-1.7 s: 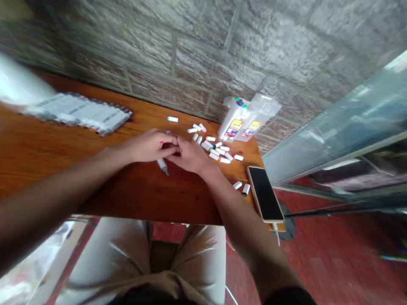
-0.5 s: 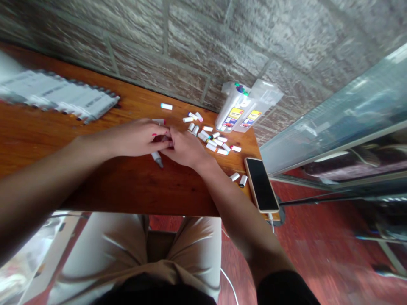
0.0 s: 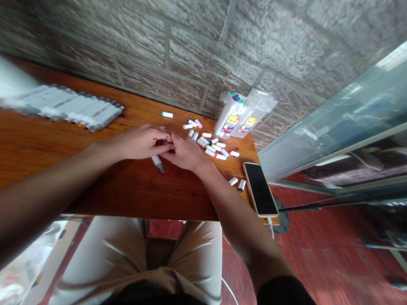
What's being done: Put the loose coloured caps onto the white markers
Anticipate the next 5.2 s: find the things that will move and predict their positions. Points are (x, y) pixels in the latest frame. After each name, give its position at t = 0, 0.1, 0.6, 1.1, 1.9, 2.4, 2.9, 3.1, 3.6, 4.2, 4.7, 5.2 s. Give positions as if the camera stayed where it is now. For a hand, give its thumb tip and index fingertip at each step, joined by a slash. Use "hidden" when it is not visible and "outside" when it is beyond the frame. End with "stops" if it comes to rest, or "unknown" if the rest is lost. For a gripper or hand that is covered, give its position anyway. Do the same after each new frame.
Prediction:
white marker cap with pink end: hidden hidden hidden hidden hidden (175, 130) (173, 129) (173, 126) (174, 119) (169, 154) (170, 163) (166, 158)
left hand: (172, 147)/(167, 150) (172, 147)/(167, 150) (171, 147)/(168, 149) (170, 146)/(166, 148) (171, 142)/(171, 142) (180, 132)/(179, 127) (177, 120)/(175, 113) (177, 117)/(179, 116) (176, 108)/(176, 108) (176, 113)/(175, 113) (170, 104)/(168, 109) (173, 108)/(173, 113)
right hand: (161, 151)/(167, 142) (161, 151)/(167, 143) (160, 151)/(168, 142) (164, 149)/(168, 141) (157, 150)/(162, 141) (159, 136)/(165, 141) (161, 125)/(160, 138) (165, 126)/(162, 137) (169, 116)/(164, 130) (173, 119)/(172, 133) (178, 165)/(179, 160) (161, 169)/(166, 163)

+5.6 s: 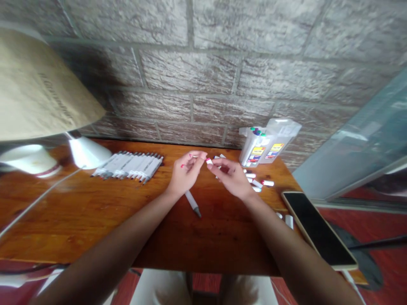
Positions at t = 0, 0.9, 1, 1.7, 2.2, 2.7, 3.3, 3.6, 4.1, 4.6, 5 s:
white marker cap with pink end: (209, 161) (212, 157) (212, 159) (213, 162) (213, 165) (213, 166) (213, 169) stops
left hand: (209, 152)/(207, 155) (214, 158)/(217, 157) (215, 160)/(217, 158) (216, 163)/(217, 162) (216, 163)/(217, 166) (216, 164)/(216, 169) (212, 170)/(212, 179) (212, 169)/(211, 179) (212, 168)/(211, 177) stops
right hand: (209, 164)/(207, 163) (215, 157)/(210, 159) (215, 156)/(212, 163) (213, 156)/(213, 174) (214, 156)/(212, 176) (213, 156)/(210, 177) (208, 164)/(213, 183) (210, 164)/(213, 183) (211, 160)/(213, 182) stops

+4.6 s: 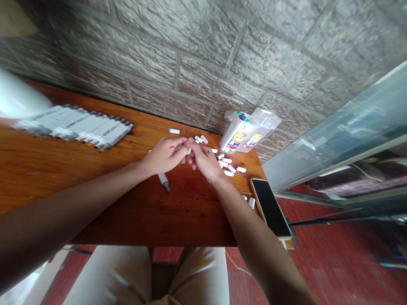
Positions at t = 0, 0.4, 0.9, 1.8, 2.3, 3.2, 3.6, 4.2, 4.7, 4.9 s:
white marker cap with pink end: (189, 150) (190, 151) (191, 148) (192, 143) (190, 147) (190, 152) (191, 151) (180, 142) (178, 144) (182, 145)
left hand: (191, 147)/(188, 157) (191, 147)/(188, 157) (192, 153)/(190, 160) (200, 150)/(199, 150) (194, 145)/(186, 158) (194, 145)/(188, 157) (190, 138)/(184, 159) (180, 122)/(198, 137) (188, 129)/(199, 146) (188, 129)/(198, 148)
right hand: (189, 136)/(187, 161) (190, 136)/(189, 161) (185, 138)/(185, 162) (202, 127)/(180, 150) (191, 133)/(192, 158) (189, 136)/(191, 156) (188, 136)/(187, 157) (180, 143)/(175, 151) (172, 150)/(169, 151) (174, 148)/(169, 149)

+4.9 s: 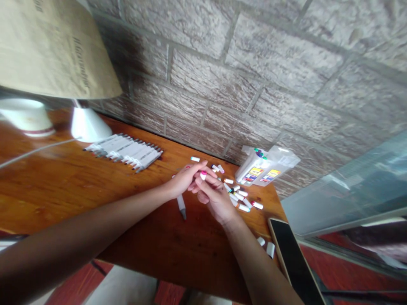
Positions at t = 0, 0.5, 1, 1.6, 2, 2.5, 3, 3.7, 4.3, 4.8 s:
left hand: (209, 162)/(215, 178) (212, 166)/(215, 178) (210, 173)/(215, 176) (212, 167)/(215, 177) (212, 166)/(210, 186) (210, 169)/(208, 189) (210, 167)/(208, 189) (209, 168)/(207, 190) (209, 169)/(206, 192) (212, 178)/(207, 190)
right hand: (196, 178)/(191, 177) (195, 180)/(190, 182) (192, 185)/(190, 178) (195, 180)/(191, 181) (196, 179)/(191, 188) (197, 181)/(192, 190) (196, 180)/(191, 188) (192, 179)/(190, 189) (192, 179)/(191, 190) (193, 186)/(191, 195)

